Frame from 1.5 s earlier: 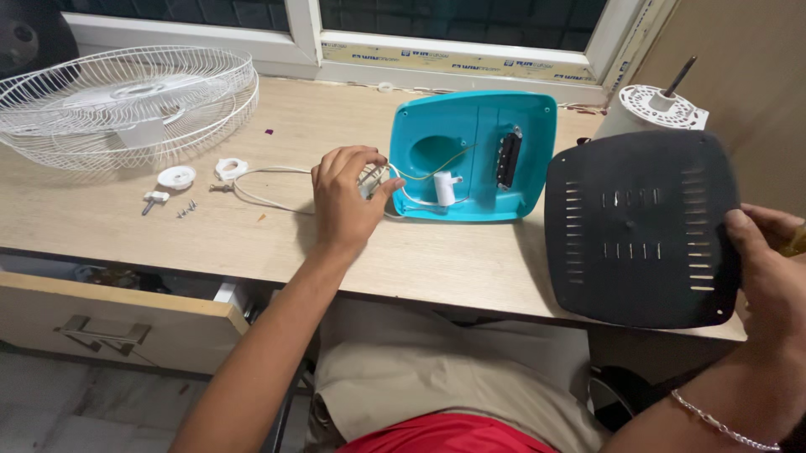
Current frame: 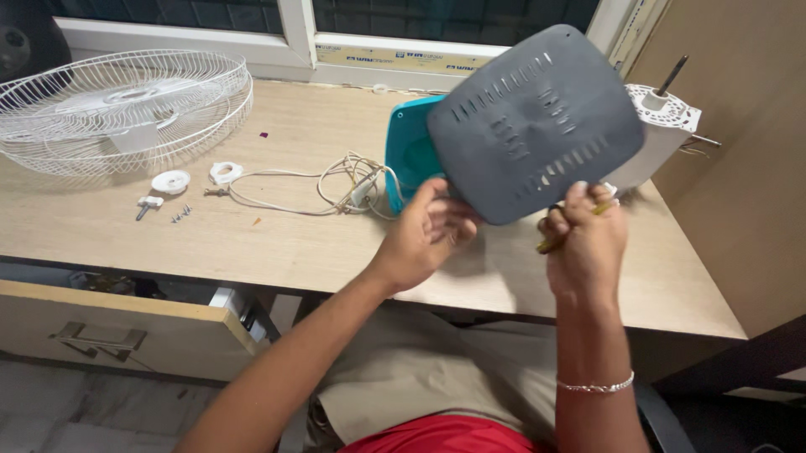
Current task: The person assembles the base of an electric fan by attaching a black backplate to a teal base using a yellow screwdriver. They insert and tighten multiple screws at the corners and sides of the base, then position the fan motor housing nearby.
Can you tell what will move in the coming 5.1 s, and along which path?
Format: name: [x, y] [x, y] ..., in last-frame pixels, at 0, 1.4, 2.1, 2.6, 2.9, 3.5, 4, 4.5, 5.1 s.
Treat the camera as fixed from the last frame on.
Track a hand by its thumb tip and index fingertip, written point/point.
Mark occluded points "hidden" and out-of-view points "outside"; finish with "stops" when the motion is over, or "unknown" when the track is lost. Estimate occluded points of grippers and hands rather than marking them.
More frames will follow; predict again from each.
black backplate: [535, 123] [471, 162] [473, 160] [474, 157] [470, 171] [467, 172] [461, 171] [451, 171] [455, 180]
teal fan base: [422, 154] [422, 154] [477, 94] [443, 97] [480, 102] [479, 102] [474, 100] [463, 101] [467, 110]
yellow screwdriver: [573, 228] [566, 196] [559, 199] [547, 199] [551, 205] [547, 213] [544, 212] [541, 213] hidden
left hand: [476, 229]/[462, 189] [408, 190]/[387, 168] [412, 194]/[388, 174] [414, 191]/[391, 172] [399, 179]/[378, 176] [400, 177]/[373, 156] [391, 178]/[380, 166] [382, 174]/[366, 159] [381, 178]/[371, 162]
right hand: [576, 187]/[588, 195] [529, 193]/[547, 190] [520, 193]/[555, 169] [517, 194]/[553, 161] [525, 193]/[545, 187] [524, 193]/[534, 198] [523, 193]/[531, 197] [513, 192]/[523, 201] [542, 178]/[524, 188]

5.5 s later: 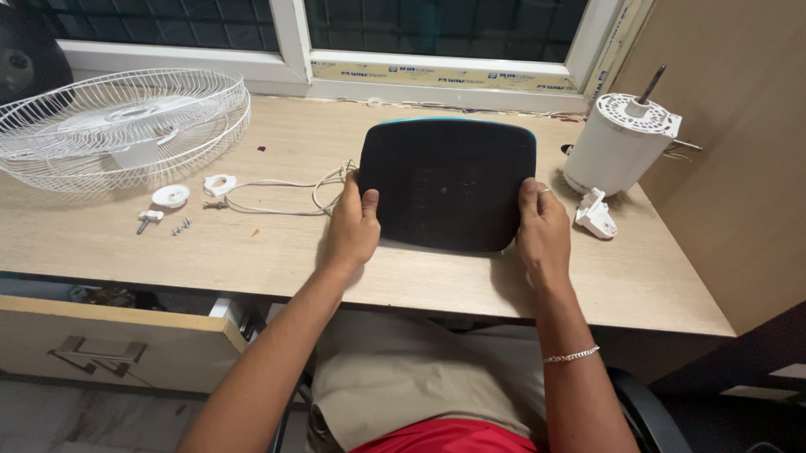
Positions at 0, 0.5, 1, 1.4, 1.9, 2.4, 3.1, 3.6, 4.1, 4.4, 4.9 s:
yellow screwdriver: hidden hidden [551, 165] [545, 166] [547, 175] [541, 178] [537, 206] [531, 214] [526, 214] [524, 215] [530, 220]
left hand: [373, 188]/[358, 170] [374, 188]/[352, 168] [380, 191]/[357, 170] [383, 188]/[370, 173] [380, 176]/[382, 181] [380, 178]/[386, 183] [417, 206]/[387, 182] [417, 203]/[381, 181] [424, 220]/[382, 175] [423, 221]/[381, 178] [421, 204]/[371, 174]
right hand: [530, 178]/[511, 197] [532, 179]/[512, 211] [523, 144]/[522, 156] [526, 146]/[527, 160] [511, 158]/[519, 158] [507, 160]/[510, 160] [505, 194]/[512, 207] [484, 233]/[502, 207] [488, 236]/[506, 221] [486, 234]/[506, 215] [492, 214]/[523, 199]

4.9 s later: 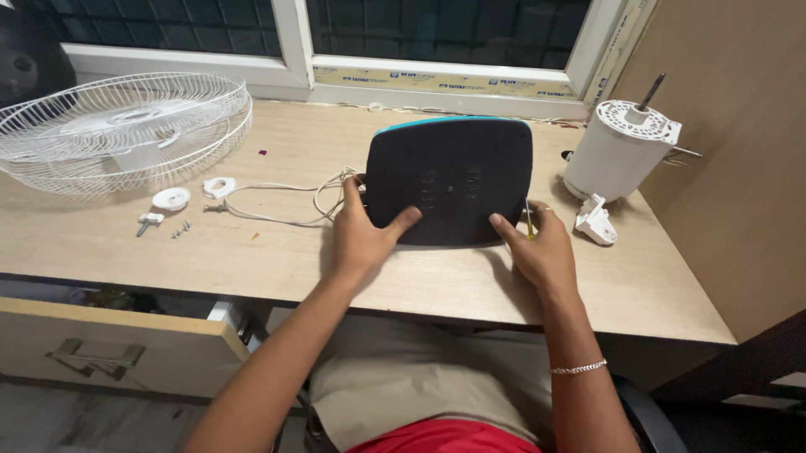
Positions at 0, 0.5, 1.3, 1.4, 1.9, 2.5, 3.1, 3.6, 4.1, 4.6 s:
black backplate: [450, 184] [450, 191] [452, 201] [454, 201] [455, 200] [451, 180] stops
teal fan base: [443, 118] [447, 125] [452, 132] [453, 132] [453, 132] [445, 116] [444, 114] stops
yellow screwdriver: [529, 224] [546, 215] [546, 201] [547, 200] [546, 202] [545, 205] [553, 219] [548, 230] [543, 241] [543, 241]
left hand: [420, 208]/[371, 178] [387, 183]/[382, 192] [405, 189]/[389, 191] [405, 190]/[390, 188] [405, 197]/[390, 184] [393, 199]/[362, 169] [409, 215]/[382, 221] [354, 226]/[340, 225] [148, 246]/[124, 215] [179, 224]/[154, 214]
right hand: [491, 218]/[522, 203] [524, 189]/[532, 186] [532, 181]/[528, 222] [534, 182]/[521, 217] [515, 191]/[526, 205] [536, 219]/[537, 187] [535, 247]/[548, 211] [503, 206]/[505, 195] [244, 267]/[238, 258] [230, 265]/[219, 257]

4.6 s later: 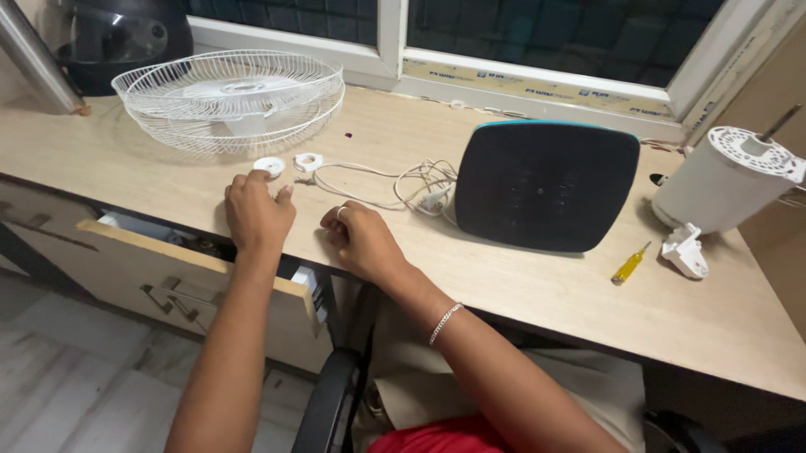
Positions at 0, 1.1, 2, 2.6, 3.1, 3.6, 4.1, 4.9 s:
black backplate: [544, 187] [544, 187] [544, 187] [556, 185] [559, 184] [563, 183] [566, 181] [561, 186]
small metal screw: hidden [420, 196] [513, 191] [525, 180] [536, 171] [530, 152] [524, 149] [526, 156]
left hand: [288, 190]/[270, 178] [411, 196]/[408, 188] [493, 188]/[495, 177] [501, 158]/[505, 117] [513, 179]/[502, 131] [518, 185]/[504, 140] [524, 186]/[507, 138] [523, 173]/[507, 142]
right hand: [332, 234]/[325, 225] [423, 230]/[429, 211] [504, 195]/[502, 192] [515, 191]/[511, 181] [527, 177]/[526, 169] [522, 153]/[524, 147] [515, 150]/[521, 150] [605, 253]/[645, 247]

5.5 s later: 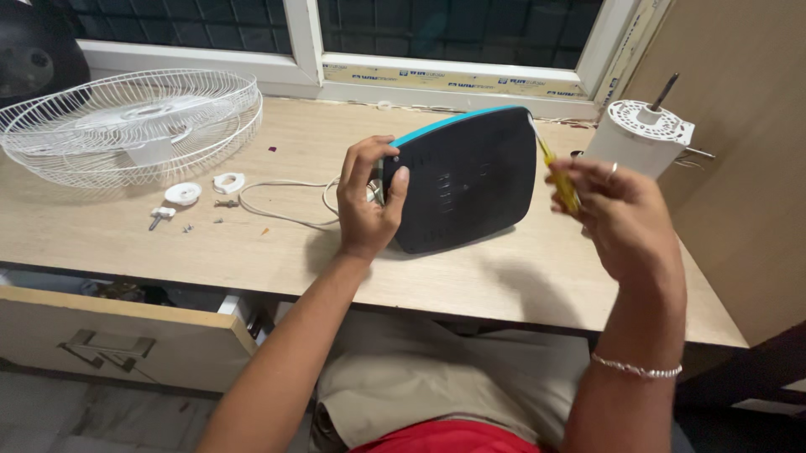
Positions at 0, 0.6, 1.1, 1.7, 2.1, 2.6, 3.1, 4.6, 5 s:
yellow screwdriver: [559, 180] [449, 149] [426, 161] [417, 166] [415, 169] [415, 168] [418, 167] [444, 161] [438, 162]
left hand: [403, 170]/[394, 153] [400, 162]/[386, 153] [398, 163]/[387, 152] [395, 163]/[388, 153] [395, 163]/[385, 153] [395, 162]/[387, 152] [396, 163]/[388, 152] [422, 173]/[402, 141] [420, 173]/[401, 142]
right hand: [576, 195]/[559, 171] [440, 157]/[460, 124] [427, 162]/[434, 138] [409, 174]/[421, 139] [411, 183]/[420, 153] [419, 172]/[423, 146] [419, 165]/[424, 136] [437, 158]/[455, 130] [431, 160]/[449, 138]

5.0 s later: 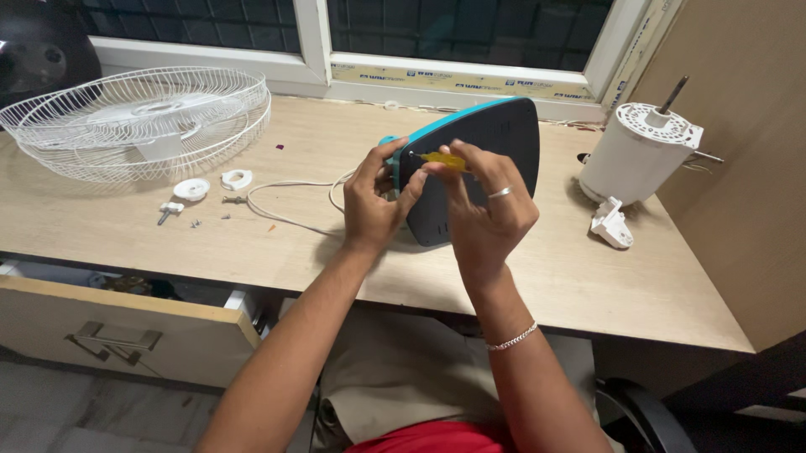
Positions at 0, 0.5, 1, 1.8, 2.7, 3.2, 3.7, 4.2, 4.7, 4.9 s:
yellow screwdriver: [445, 160] [445, 154] [448, 154] [452, 157] [445, 157] [444, 157] [450, 165] [482, 150] [560, 201] [558, 212]
right hand: [437, 158]/[455, 137] [441, 156]/[457, 133] [441, 157]/[455, 133] [450, 153]/[463, 138] [452, 157]/[454, 120] [436, 161]/[455, 139] [428, 159]/[458, 158] [483, 136]/[512, 125] [544, 209]/[560, 195] [546, 222]/[558, 207]

